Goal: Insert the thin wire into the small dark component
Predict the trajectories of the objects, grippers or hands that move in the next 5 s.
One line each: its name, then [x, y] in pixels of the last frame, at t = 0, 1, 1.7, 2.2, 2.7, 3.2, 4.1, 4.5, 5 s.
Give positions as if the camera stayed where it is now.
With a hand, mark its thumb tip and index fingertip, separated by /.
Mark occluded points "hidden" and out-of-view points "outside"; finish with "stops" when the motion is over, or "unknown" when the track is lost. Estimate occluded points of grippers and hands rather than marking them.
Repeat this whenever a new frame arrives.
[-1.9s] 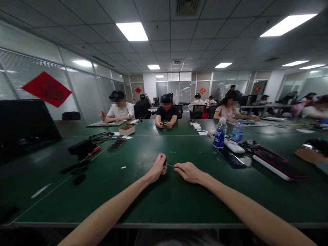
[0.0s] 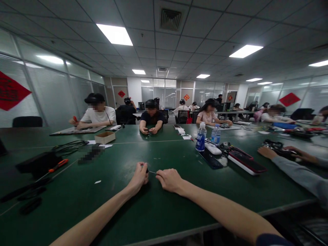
thin wire-like metal tool with dark handle: [156, 174] [160, 169] [160, 170] [160, 171] [159, 170] [157, 175] [156, 174] [163, 166] [157, 175]
right hand: [158, 177]/[158, 175] [161, 172]/[161, 171] [161, 173]/[161, 172] [161, 173]/[161, 172] [160, 173]/[160, 173] [158, 178]/[159, 179] [158, 176]/[160, 177] [163, 168]/[163, 170] [158, 178]/[158, 178]

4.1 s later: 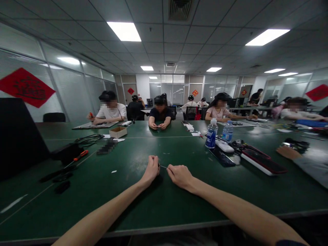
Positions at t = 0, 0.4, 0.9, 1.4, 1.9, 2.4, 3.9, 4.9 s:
thin wire-like metal tool with dark handle: [167, 168] [173, 161] [167, 169] stops
right hand: [168, 170]/[170, 172] [173, 162]/[173, 165] [169, 172]/[169, 172] stops

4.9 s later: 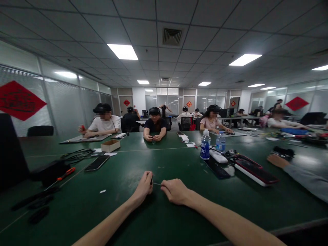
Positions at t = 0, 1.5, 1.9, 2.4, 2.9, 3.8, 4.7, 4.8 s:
thin wire-like metal tool with dark handle: [161, 185] [160, 184] [168, 173] [164, 180] [160, 183] stops
right hand: [162, 188]/[162, 188] [161, 188]/[162, 187] [168, 176]/[167, 177] [164, 181]/[165, 183] [161, 187]/[161, 188] stops

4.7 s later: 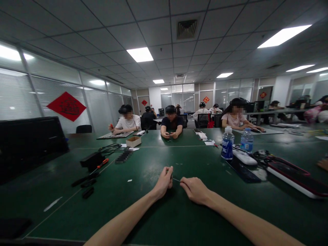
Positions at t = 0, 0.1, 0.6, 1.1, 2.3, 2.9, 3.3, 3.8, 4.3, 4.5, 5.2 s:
thin wire-like metal tool with dark handle: [180, 181] [180, 181] [180, 182] [180, 181] [180, 181] [180, 181] [180, 180] [179, 181] [180, 180] [180, 177] [186, 173]
right hand: [182, 184]/[182, 186] [182, 184]/[182, 186] [182, 184]/[181, 187] [182, 185]/[181, 187] [182, 184]/[182, 186] [183, 185]/[181, 186] [183, 185]/[180, 183] [183, 186]/[180, 184] [183, 185]/[181, 183] [183, 184]/[181, 183] [189, 177]/[187, 177]

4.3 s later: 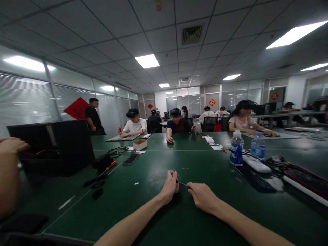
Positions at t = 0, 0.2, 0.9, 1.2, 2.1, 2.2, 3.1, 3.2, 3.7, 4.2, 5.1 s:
thin wire-like metal tool with dark handle: [187, 185] [186, 182] [193, 177] [188, 186] [188, 186] [188, 187] [187, 186] [188, 187] [187, 186] [188, 186] [191, 183]
right hand: [190, 190]/[187, 188] [190, 190]/[187, 188] [196, 182]/[194, 181] [191, 190]/[189, 191] [190, 188]/[192, 192] [189, 189]/[192, 192] [189, 189]/[192, 192] [189, 189]/[192, 192] [189, 188]/[191, 193] [189, 188]/[192, 193] [191, 184]/[195, 189]

